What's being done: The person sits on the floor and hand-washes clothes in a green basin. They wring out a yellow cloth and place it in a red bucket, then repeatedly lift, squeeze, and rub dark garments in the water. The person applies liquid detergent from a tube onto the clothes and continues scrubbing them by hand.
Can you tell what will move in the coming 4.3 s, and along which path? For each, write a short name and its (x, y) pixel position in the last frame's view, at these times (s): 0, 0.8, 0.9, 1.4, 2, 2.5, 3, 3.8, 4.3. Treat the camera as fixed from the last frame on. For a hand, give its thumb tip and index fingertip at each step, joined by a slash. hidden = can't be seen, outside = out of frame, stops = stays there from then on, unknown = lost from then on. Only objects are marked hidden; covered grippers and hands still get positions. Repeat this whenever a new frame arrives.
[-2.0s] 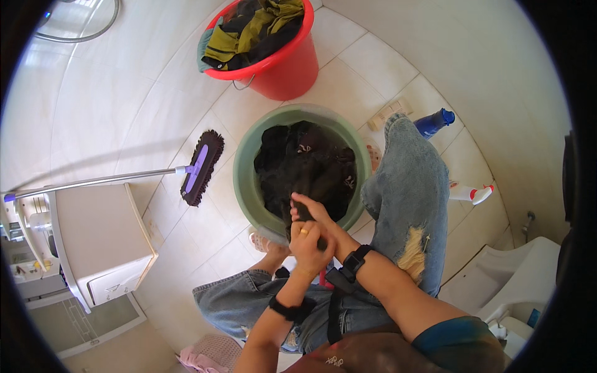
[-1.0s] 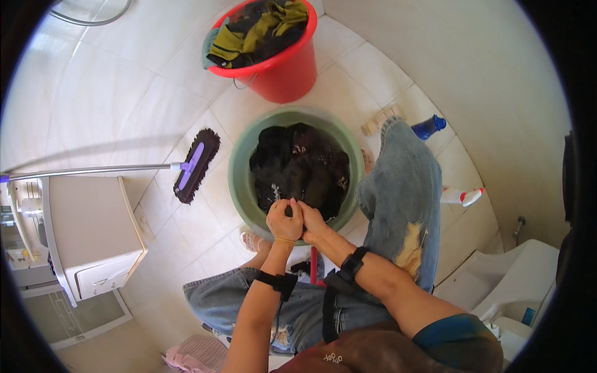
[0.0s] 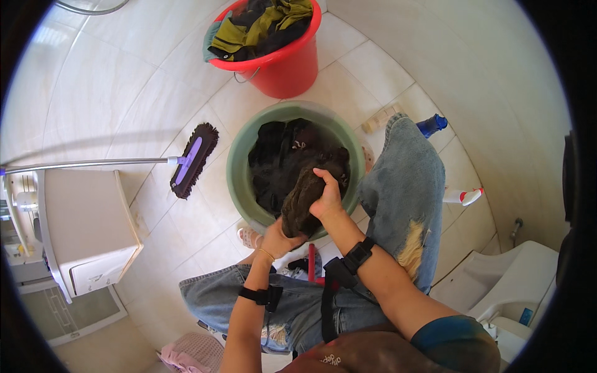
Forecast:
dark olive-black garment: (301, 194) (300, 198) (305, 196) (287, 192) (302, 191) (288, 180) (289, 191) (291, 189) (296, 190)
left hand: (290, 230)/(291, 218) (290, 213)/(288, 210) (310, 219)/(309, 219) (268, 189)/(269, 188) (283, 195)/(278, 183) (295, 186)/(290, 187) (276, 192)/(277, 191) (274, 194)/(280, 185) (297, 200)/(296, 197)
right hand: (313, 171)/(305, 171) (289, 200)/(286, 203) (291, 199)/(287, 204) (304, 166)/(301, 170) (288, 179)/(297, 181) (283, 177)/(283, 185) (303, 180)/(290, 183) (294, 190)/(289, 190) (297, 197)/(291, 203)

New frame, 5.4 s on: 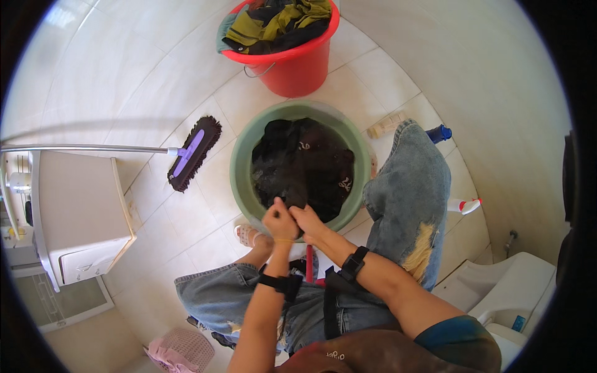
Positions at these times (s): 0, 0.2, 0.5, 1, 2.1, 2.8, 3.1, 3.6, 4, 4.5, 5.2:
dark olive-black garment: (298, 189) (288, 189) (301, 184) (301, 183) (285, 195) (275, 195) (281, 188) (294, 209) (301, 202) (290, 199) (310, 184)
left hand: (284, 204)/(286, 210) (263, 193)/(276, 190) (293, 206)/(292, 184) (279, 197)/(284, 195) (239, 185)/(259, 193) (215, 224)/(212, 210) (224, 207)/(214, 202) (280, 254)/(283, 243) (283, 189)/(260, 184) (259, 205)/(258, 195) (296, 235)/(286, 215)
right hand: (287, 210)/(284, 204) (272, 228)/(275, 209) (301, 180)/(312, 177) (279, 206)/(283, 202) (266, 230)/(270, 208) (320, 162)/(327, 145) (343, 131)/(350, 121) (326, 215)/(332, 211) (322, 179)/(337, 160) (311, 172)/(315, 164) (326, 136)/(328, 123)

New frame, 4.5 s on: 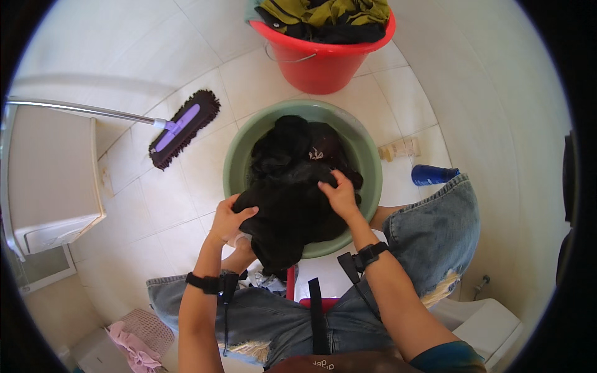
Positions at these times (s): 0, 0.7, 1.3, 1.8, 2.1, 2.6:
dark olive-black garment: (291, 211) (331, 210) (302, 209) (302, 213) (294, 208) (292, 228)
left hand: (256, 212)/(254, 199) (294, 254)/(285, 228) (287, 215)/(264, 189) (312, 231)/(297, 220) (268, 202)/(261, 201) (282, 247)/(274, 218)
right hand: (319, 184)/(324, 175) (378, 169)/(384, 154) (315, 214)/(300, 204) (297, 206)/(288, 205) (296, 212)/(297, 203) (312, 216)/(298, 220)

